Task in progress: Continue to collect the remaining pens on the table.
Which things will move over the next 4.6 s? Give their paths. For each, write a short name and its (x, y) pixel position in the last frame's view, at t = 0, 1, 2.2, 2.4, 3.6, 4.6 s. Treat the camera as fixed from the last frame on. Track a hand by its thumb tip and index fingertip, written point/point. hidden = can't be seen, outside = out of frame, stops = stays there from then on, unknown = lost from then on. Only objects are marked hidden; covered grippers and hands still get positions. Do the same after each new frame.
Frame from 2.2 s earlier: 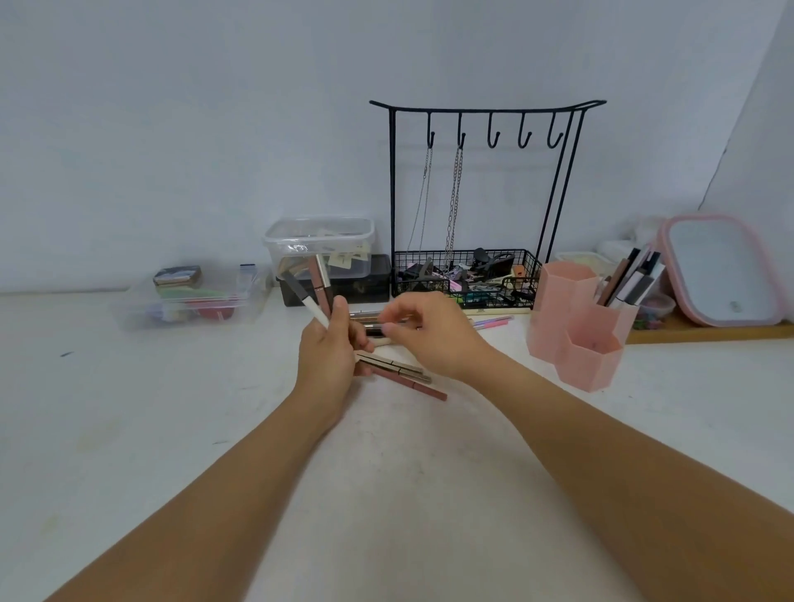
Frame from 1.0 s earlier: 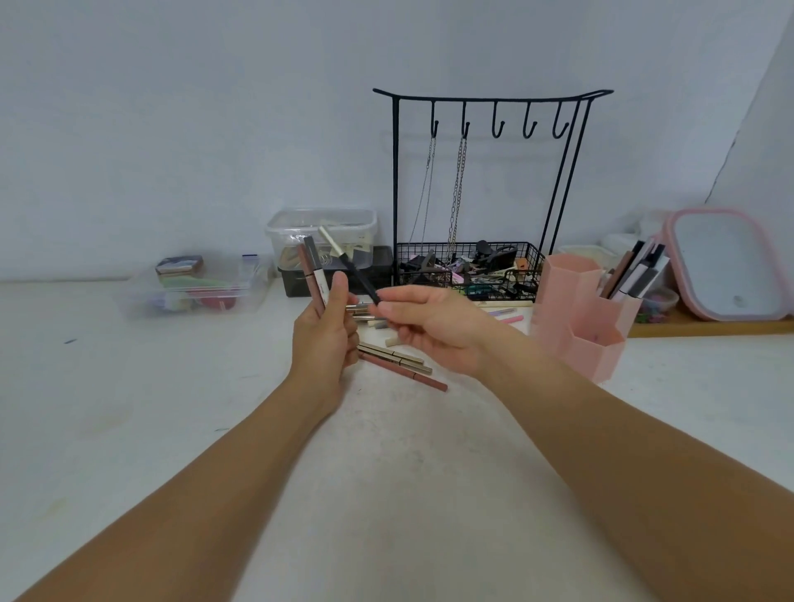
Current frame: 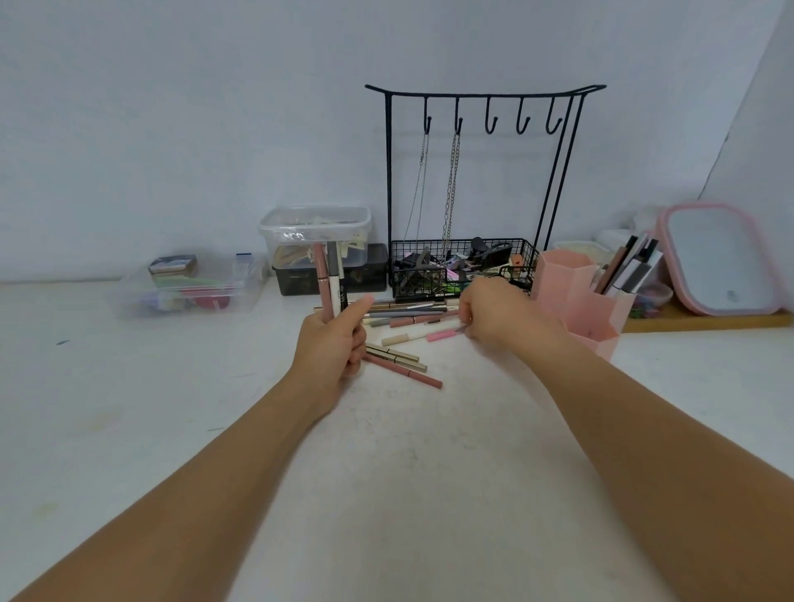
bunch of assorted pens: (334, 295) (352, 300) (342, 295) (350, 297) (343, 292) (354, 297)
black pen with pale gold cap: (342, 295) (362, 297) hidden hidden hidden hidden
thin bright pink pen: (459, 330) (384, 288) (347, 270) (353, 267) hidden hidden
white pen with beige cap: (428, 331) (428, 331) (416, 290) (390, 269) (350, 273) (354, 258)
thin purple and silver pen: hidden hidden hidden hidden (463, 326) (386, 265)
left hand: (371, 297)/(346, 325) (377, 290)/(389, 326) (381, 295)/(372, 324) (396, 303)/(382, 319) (378, 297)/(368, 323) (408, 314)/(383, 325)
right hand: (477, 325)/(469, 326) (383, 283)/(384, 286) (436, 303)/(437, 308) (391, 290)/(389, 298) (479, 318)/(473, 306) (386, 273)/(382, 270)

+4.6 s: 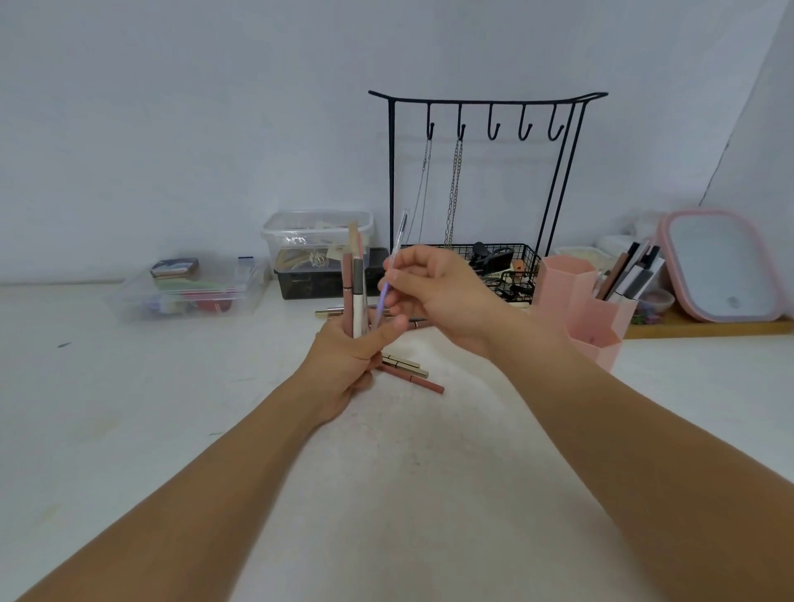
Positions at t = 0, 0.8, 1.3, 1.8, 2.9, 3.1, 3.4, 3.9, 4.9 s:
bunch of assorted pens: (356, 302) (335, 297) (332, 296) (332, 298) (333, 296) (340, 296) (333, 294) (336, 295) (351, 296)
white pen with beige cap: (357, 263) (328, 262) (320, 258) (318, 254) hidden hidden hidden hidden hidden
thin purple and silver pen: (390, 271) (344, 283) (338, 283) (339, 288) (341, 286) hidden hidden hidden hidden
gray-mauve pen: hidden (417, 319) (402, 251) (345, 301) hidden hidden hidden hidden hidden
dark gray-green pencil: (408, 320) (408, 320) (408, 320) hidden (379, 259) (344, 279) (329, 279) (337, 275) (356, 273)
dusty pink pen: (422, 329) (422, 329) (422, 329) hidden hidden hidden hidden (438, 332) (364, 289)
left hand: (410, 319)/(385, 330) (374, 293)/(361, 316) (372, 289)/(358, 316) (372, 304)/(368, 321) (382, 291)/(358, 321) (392, 304)/(379, 322) (376, 311)/(368, 321) (374, 301)/(366, 319) (395, 321)/(390, 330)
right hand: (389, 278)/(384, 275) (439, 325)/(436, 327) (416, 299)/(415, 301) (372, 338)/(374, 333) (392, 318)/(384, 315) (372, 342)/(364, 335) (402, 321)/(406, 321) (453, 330)/(448, 333) (368, 309)/(369, 316)

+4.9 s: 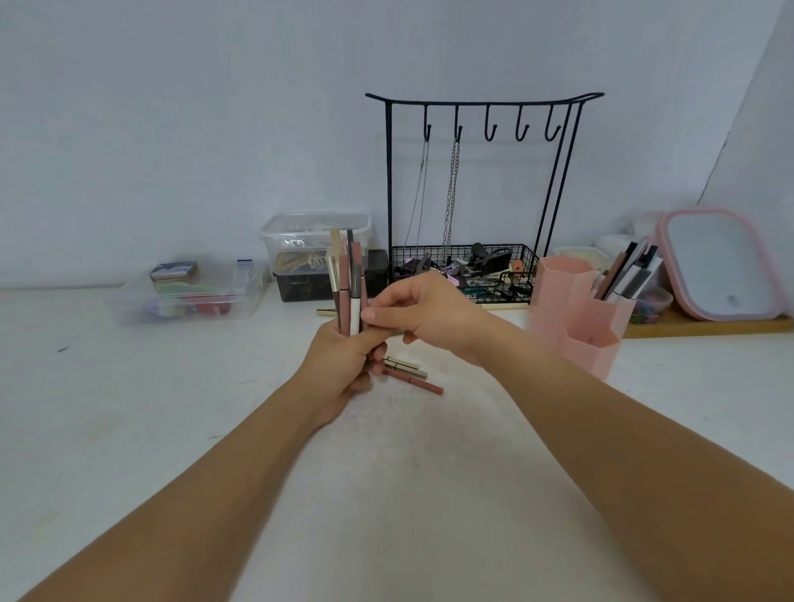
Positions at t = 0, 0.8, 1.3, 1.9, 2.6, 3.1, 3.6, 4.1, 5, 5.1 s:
bunch of assorted pens: (350, 298) (340, 298) (343, 296) (341, 298) (349, 299) (352, 300) (358, 303) (348, 297) (366, 306) (369, 307)
dusty pink pen: (362, 292) (350, 289) (351, 283) (352, 276) hidden hidden hidden hidden hidden hidden
black pen: hidden (442, 295) (356, 290) (355, 295) (362, 297) (374, 278) (368, 301) (353, 297) hidden hidden
cream pen: (496, 307) (496, 307) (496, 307) (458, 308) (450, 284) (386, 292) (376, 310) (360, 297) (348, 297) (347, 297)
gray pen: hidden (429, 354) (429, 354) (429, 354) (429, 354) (429, 354) (429, 354) (426, 347) (383, 289) (383, 293)
left hand: (393, 322)/(388, 332) (379, 307)/(375, 329) (381, 294)/(371, 317) (377, 307)/(374, 326) (385, 313)/(386, 329) (383, 295)/(380, 327) (402, 330)/(386, 338) (389, 318)/(375, 323) (409, 342)/(398, 339) (409, 339)/(404, 339)
right hand: (367, 312)/(368, 318) (480, 312)/(474, 316) (369, 324)/(366, 318) (463, 313)/(460, 302) (453, 278)/(453, 290) (394, 252)/(386, 262) (395, 289)/(394, 297) (428, 344)/(432, 346) (386, 304)/(390, 297) (385, 306)/(387, 298)

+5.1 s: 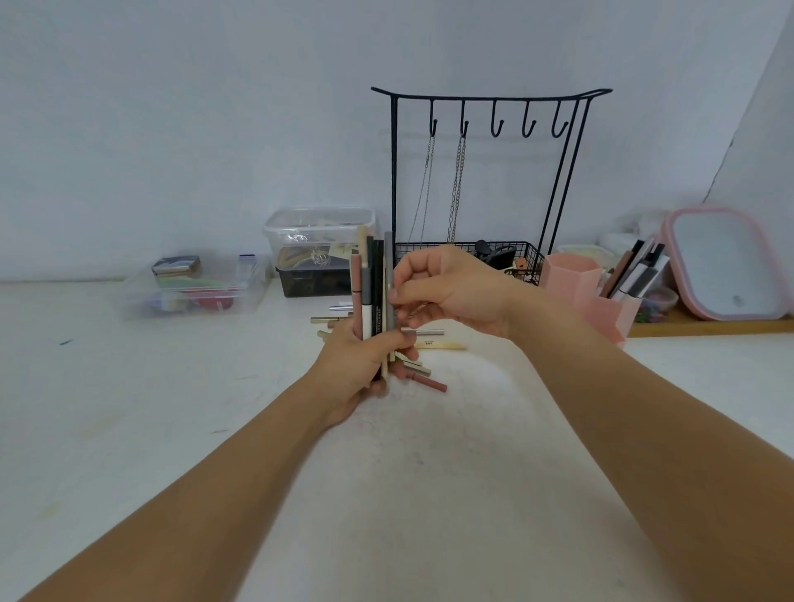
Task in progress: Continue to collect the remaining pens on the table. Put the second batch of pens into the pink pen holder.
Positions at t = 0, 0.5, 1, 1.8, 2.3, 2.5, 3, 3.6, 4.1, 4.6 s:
bunch of assorted pens: (373, 303) (330, 292) (357, 295) (370, 300) (393, 310) (435, 294) (528, 327) (623, 164) (609, 192) (575, 234)
cream pen: (352, 292) (345, 292) (372, 295) hidden hidden hidden hidden hidden hidden hidden
pale yellow pen: (432, 345) (419, 345) (397, 272) (387, 291) hidden hidden hidden hidden hidden hidden
left hand: (413, 336)/(408, 335) (377, 299)/(368, 321) (404, 312)/(399, 329) (409, 323)/(406, 320) (418, 354)/(413, 348) (434, 355)/(425, 326) (433, 347)/(433, 345) (434, 346)/(432, 353) stops
right hand: (389, 302)/(392, 294) (431, 348)/(433, 347) (396, 297)/(399, 304) (399, 312)/(391, 320) (351, 298)/(360, 303) (399, 266)/(407, 272) (486, 310)/(496, 310) (582, 139)/(601, 143) (569, 172)/(583, 168) (534, 250)/(545, 244)

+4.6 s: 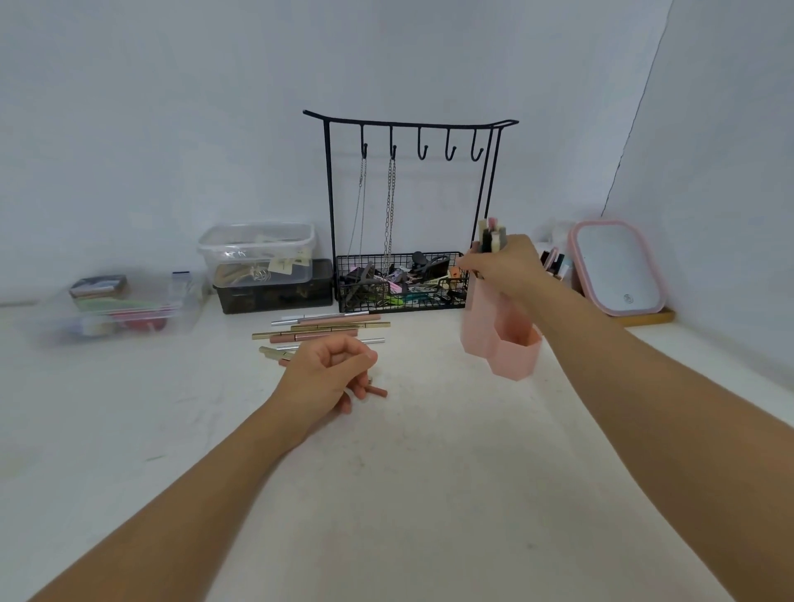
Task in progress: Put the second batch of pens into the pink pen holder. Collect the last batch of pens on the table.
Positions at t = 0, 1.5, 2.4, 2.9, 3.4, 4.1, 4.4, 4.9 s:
bunch of assorted pens: (490, 248) (454, 259) stops
slim silver-gray pen: (362, 341) (362, 341) (297, 285) (199, 301) (221, 301) (230, 300) (240, 301) (228, 293)
rose-brown pen: (304, 336) (304, 336) (304, 336) (304, 336) (304, 336) (317, 341) (297, 297) (226, 304)
reddish pink pen: (372, 390) (372, 390) (372, 390) (372, 390) (332, 379) (330, 373) stops
left hand: (374, 356)/(373, 363) (279, 314)/(289, 336) (289, 295)/(304, 310) (213, 305)/(246, 322) (226, 316)/(259, 325) (235, 313)/(268, 324) (272, 296)/(280, 324) (246, 303)/(270, 327)
right hand: (460, 262)/(469, 256) (379, 326)/(377, 330) (327, 299)/(325, 308) (311, 377)/(324, 369) (329, 386)/(346, 375) (348, 340)/(346, 338) (325, 314)/(320, 317) (338, 312)/(332, 298)

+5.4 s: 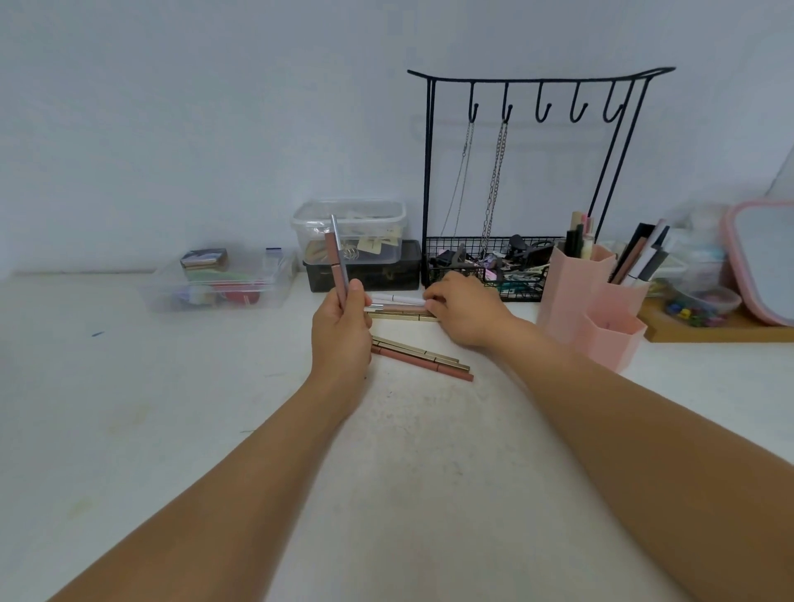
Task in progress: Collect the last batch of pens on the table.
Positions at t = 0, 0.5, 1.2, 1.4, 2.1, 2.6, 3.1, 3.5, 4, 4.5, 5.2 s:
slim silver-gray pen: (341, 261) (348, 261) (323, 252) (310, 251) (331, 258) (346, 263) (330, 267) (349, 263) (353, 262) hidden hidden
white and silver pen: (403, 299) (431, 312) (347, 281) (332, 275) (342, 268) (353, 299) (351, 292) (349, 287) hidden hidden hidden
reddish pink pen: (419, 362) (419, 362) (419, 362) (419, 361) (402, 293) (375, 281) (343, 271) (362, 263) (360, 260) stops
shiny gold pen: (412, 349) (412, 349) (412, 349) (412, 349) (412, 349) (412, 349) (412, 349) (429, 349) (409, 276) (374, 307) (371, 269)
left hand: (353, 279)/(369, 303) (361, 284)/(375, 308) (354, 284)/(368, 292) (343, 284)/(356, 297) (374, 279)/(378, 305) (371, 278)/(406, 304) (356, 287)/(370, 301) (372, 290)/(388, 303) (372, 277)/(386, 305) (373, 281)/(399, 299) (377, 278)/(375, 310)
right hand: (428, 299)/(428, 309) (457, 316)/(462, 322) (379, 328)/(384, 323) (419, 358)/(426, 353) (407, 311)/(411, 318) (387, 301)/(385, 308) (416, 343)/(424, 342) (417, 354)/(434, 349) (390, 295)/(392, 302) (374, 318)/(381, 325) (421, 355)/(436, 354)

